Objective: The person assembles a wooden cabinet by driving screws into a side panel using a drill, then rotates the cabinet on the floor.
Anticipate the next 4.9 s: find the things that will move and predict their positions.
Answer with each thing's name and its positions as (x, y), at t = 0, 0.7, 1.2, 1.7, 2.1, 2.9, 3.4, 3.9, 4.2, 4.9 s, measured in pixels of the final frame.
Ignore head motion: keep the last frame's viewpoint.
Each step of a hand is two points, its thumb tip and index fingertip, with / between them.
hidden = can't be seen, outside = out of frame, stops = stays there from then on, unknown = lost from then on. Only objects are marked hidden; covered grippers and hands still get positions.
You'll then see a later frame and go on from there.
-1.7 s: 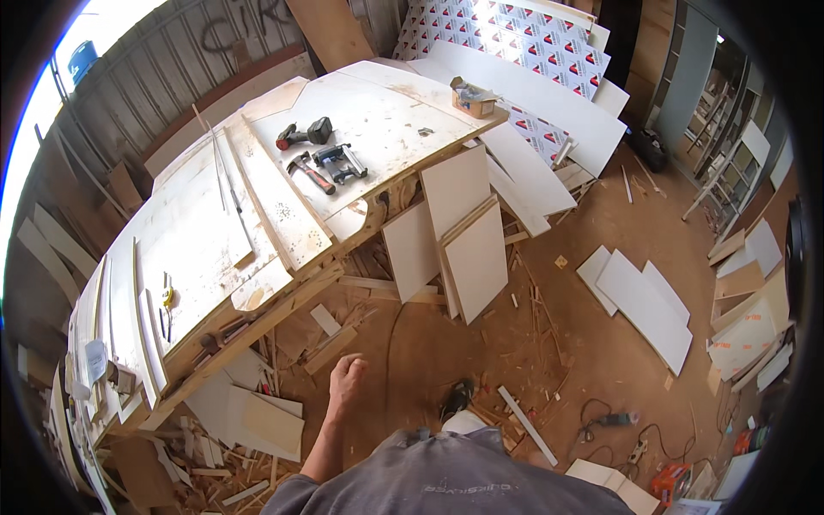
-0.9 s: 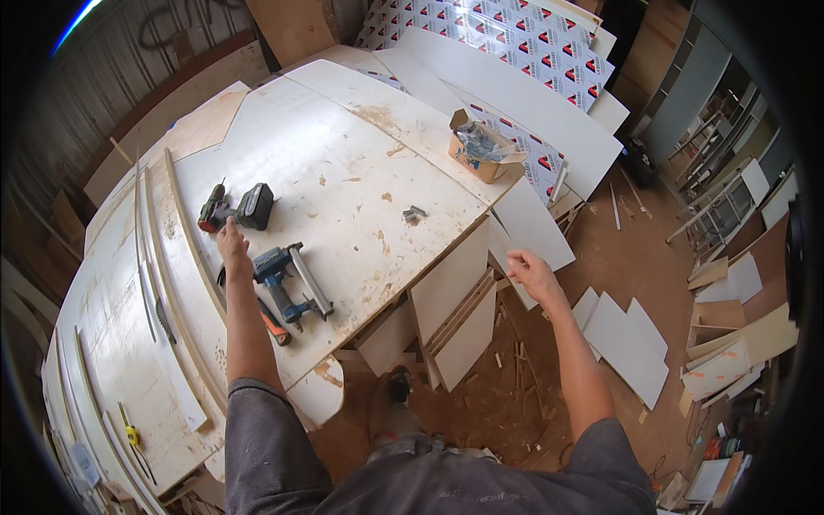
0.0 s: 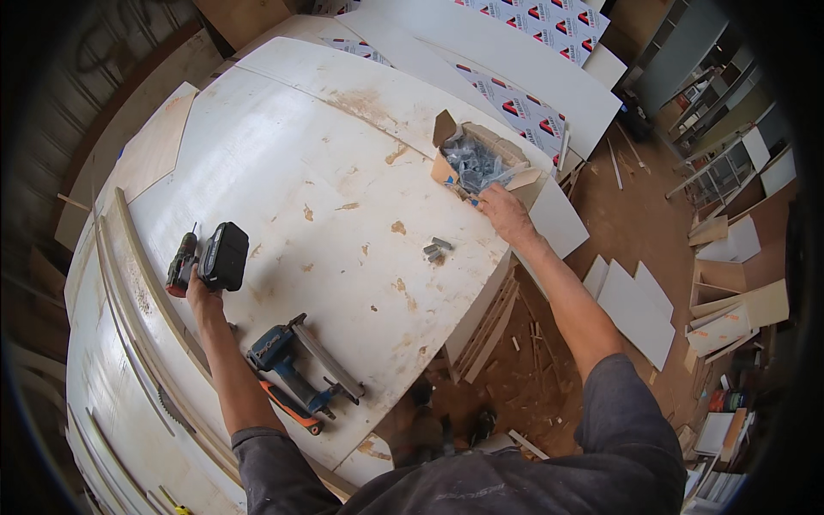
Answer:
red and black cordless drill: (206, 261) (627, 294) (592, 449) (563, 467) (565, 469) (565, 471) (570, 457) (567, 460) (574, 477) outside
small cardboard box of screws: (479, 164) (437, 190) stops
handful of dark screws: hidden hidden hidden hidden hidden hidden (422, 182) (415, 176) (489, 243) (621, 497)
left hand: (195, 261)/(201, 260) (581, 348)/(592, 302) (430, 202)/(433, 203) (437, 212)/(435, 208) (424, 202)/(421, 199) (424, 185)/(420, 183) (419, 176)/(426, 172) (419, 158)/(420, 160) (497, 223)/(501, 230) (630, 491)/(626, 494)
right hand: (480, 204)/(483, 201) (622, 299)/(618, 268) (595, 434)/(595, 436) (571, 453)/(571, 454) (572, 456)/(571, 458) (576, 458)/(571, 459) (579, 444)/(572, 446) (573, 449)/(568, 451) (580, 465)/(578, 464) outside

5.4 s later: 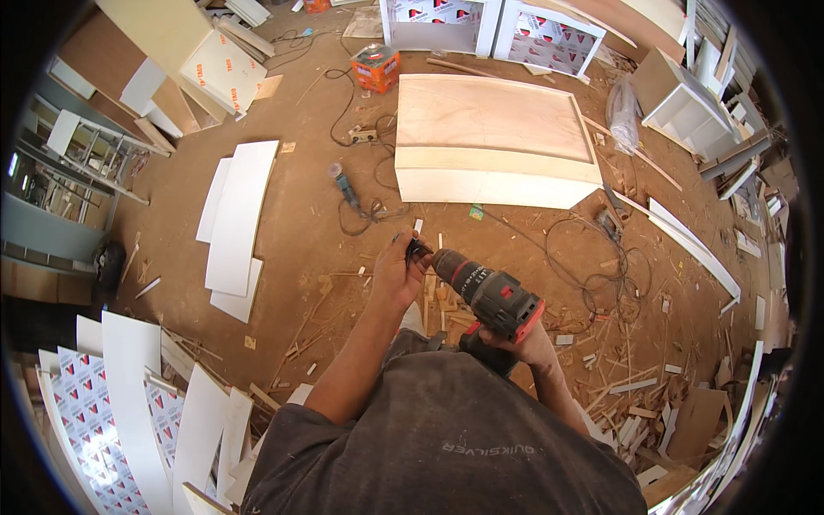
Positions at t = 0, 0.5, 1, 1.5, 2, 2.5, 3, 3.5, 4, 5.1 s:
red and black cordless drill: (496, 309) (453, 155) (427, 127) (417, 138) (412, 136) (412, 139) (410, 144) (408, 145) (409, 142) (433, 110)
handful of dark screws: (416, 251) (407, 145) (406, 147) (407, 163) (408, 164) (398, 171) (387, 168) (376, 163) (369, 160) (395, 139)
left hand: (403, 227)/(411, 233) (402, 134)/(407, 137) (400, 139)/(408, 139) (401, 156)/(406, 154) (402, 158)/(406, 155) (394, 164)/(400, 167) (386, 165)/(390, 164) (374, 161)/(380, 159) (369, 156)/(371, 156) (398, 135)/(402, 134)
right hand: (480, 337)/(484, 309) (444, 166)/(448, 163) (422, 130)/(426, 130) (414, 142)/(417, 139) (408, 139)/(413, 137) (408, 142)/(414, 138) (408, 146)/(412, 141) (406, 148)/(410, 142) (409, 146)/(408, 139) (432, 115)/(432, 116)

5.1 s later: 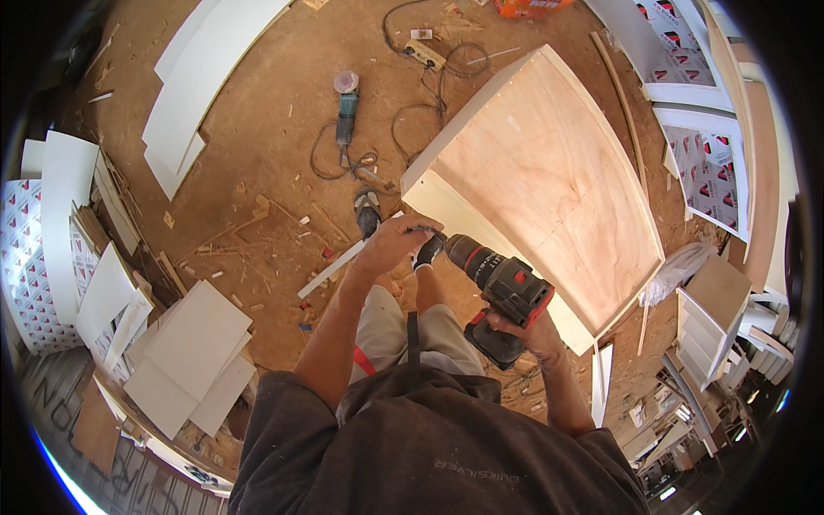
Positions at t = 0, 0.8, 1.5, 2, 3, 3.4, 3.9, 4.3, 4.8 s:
red and black cordless drill: (505, 294) (510, 292) (501, 284) (488, 278) (445, 241) (440, 240) (442, 237) (441, 233) (432, 232)
handful of dark screws: (420, 232) (427, 232) (430, 230) (423, 230) (416, 214) (416, 214) (417, 213) (398, 239) (372, 236)
left hand: (428, 233)/(439, 228) (427, 224)/(439, 223) (429, 211)/(434, 218) (418, 213)/(424, 217) (415, 196)/(423, 203) (417, 197)/(425, 202) (417, 196)/(426, 202) (400, 226)/(405, 226) (376, 225)/(384, 227)
right hand: (489, 318)/(493, 294) (502, 311)/(498, 290) (489, 304)/(490, 283) (474, 300)/(476, 280) (433, 258)/(448, 240) (433, 256)/(442, 233) (436, 254)/(445, 231) (430, 252)/(446, 227) (424, 245)/(441, 222)

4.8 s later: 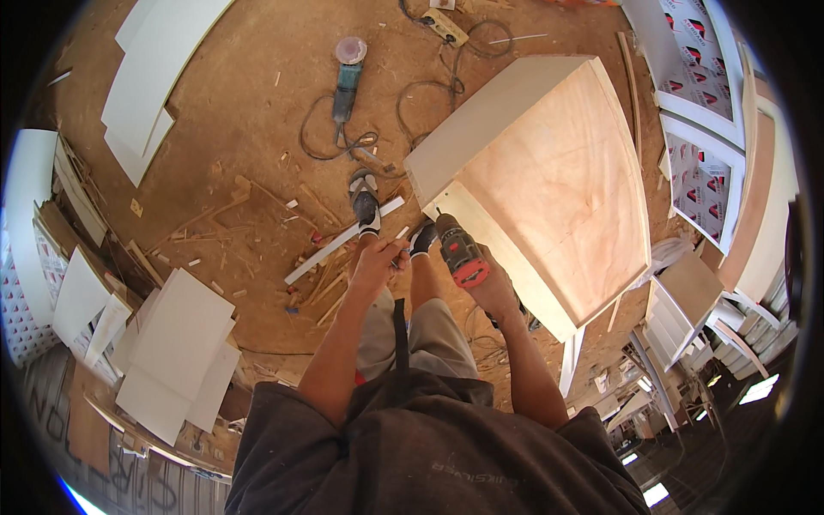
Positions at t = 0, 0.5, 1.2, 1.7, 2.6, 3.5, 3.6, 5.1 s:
red and black cordless drill: (465, 259) (460, 253) (498, 296) (522, 339) (486, 278) (479, 279) (479, 279) (474, 261)
handful of dark screws: (395, 256) (382, 260) (408, 276) (456, 289) (448, 241) (438, 253) (436, 254) (406, 279)
left hand: (401, 244)/(408, 245) (388, 248)/(397, 245) (405, 253)/(412, 263) (448, 266)/(456, 276) (445, 220)/(459, 222) (436, 240)/(443, 239) (434, 244)/(441, 242) (410, 267)/(414, 265)
right hand: (457, 274)/(473, 246) (454, 269)/(471, 244) (486, 317)/(493, 292) (509, 363)/(511, 341) (473, 294)/(481, 284) (471, 296)/(481, 277) (471, 295)/(481, 275) (466, 274)/(474, 243)

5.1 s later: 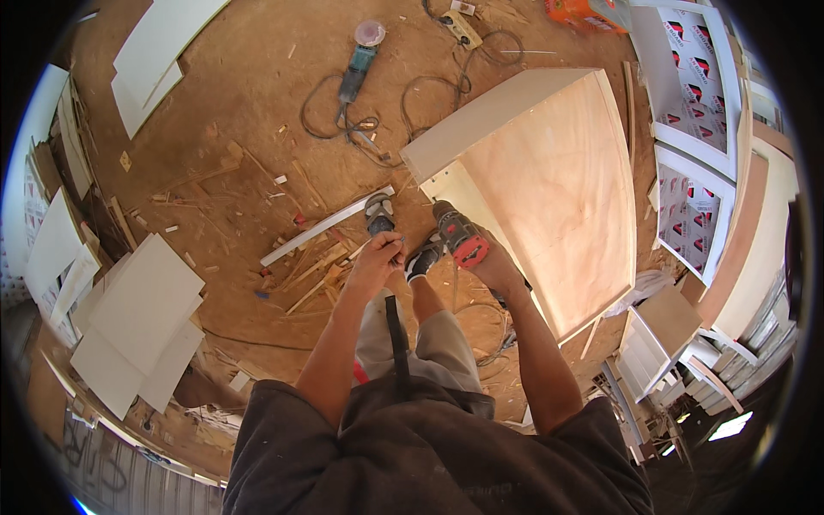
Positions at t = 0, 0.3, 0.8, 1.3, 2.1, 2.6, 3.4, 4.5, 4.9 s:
red and black cordless drill: (466, 242) (501, 291) (530, 342) (541, 349) (532, 352) (502, 321) (499, 319) (497, 311) (492, 307)
handful of dark screws: (393, 254) (415, 253) (474, 293) (498, 302) (500, 307) (474, 281) (470, 279) (462, 272) (460, 270)
left hand: (398, 241)/(403, 240) (424, 240)/(427, 237) (484, 283)/(485, 279) (509, 294)/(509, 292) (506, 292)/(506, 295) (482, 263)/(488, 270) (478, 263)/(483, 266) (469, 256)/(469, 259) (468, 255)/(469, 258)
right hand: (457, 254)/(468, 224) (485, 312)/(491, 293) (519, 360)/(520, 343) (533, 364)/(533, 352) (525, 362)/(520, 352) (496, 336)/(500, 325) (492, 336)/(501, 317) (487, 325)/(501, 308) (484, 321)/(497, 303)

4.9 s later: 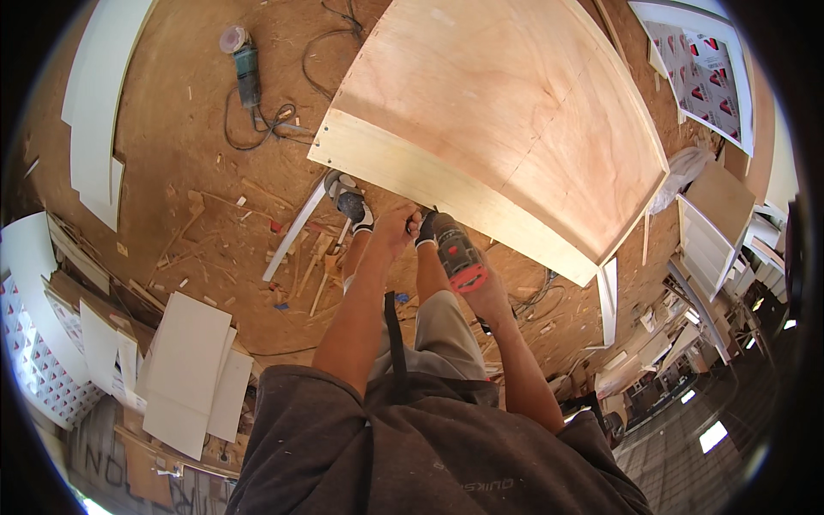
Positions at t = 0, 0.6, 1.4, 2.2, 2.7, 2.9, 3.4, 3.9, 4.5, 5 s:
red and black cordless drill: (460, 259) (465, 254) (539, 322) (539, 319) (533, 312) (530, 309) (528, 306) (509, 285) (506, 277) (528, 267)
handful of dark screws: (409, 225) (409, 235) (506, 264) (505, 262) (496, 251) (494, 246) (492, 240) (489, 226) (488, 223) hidden
left hand: (414, 203)/(415, 208) (411, 217)/(416, 219) (511, 257)/(510, 250) (512, 241)/(511, 247) (503, 231)/(504, 238) (498, 224)/(501, 232) (497, 220)/(497, 227) (495, 213)/(496, 218) (493, 209)/(494, 216) (563, 278)/(558, 261)
right hand: (452, 280)/(468, 251) (462, 280)/(471, 251) (531, 339)/(533, 325) (528, 335)/(531, 321) (522, 330)/(524, 313) (517, 325)/(519, 311) (515, 319)/(517, 305) (498, 303)/(503, 290) (495, 296)/(513, 273) (499, 285)/(509, 268)

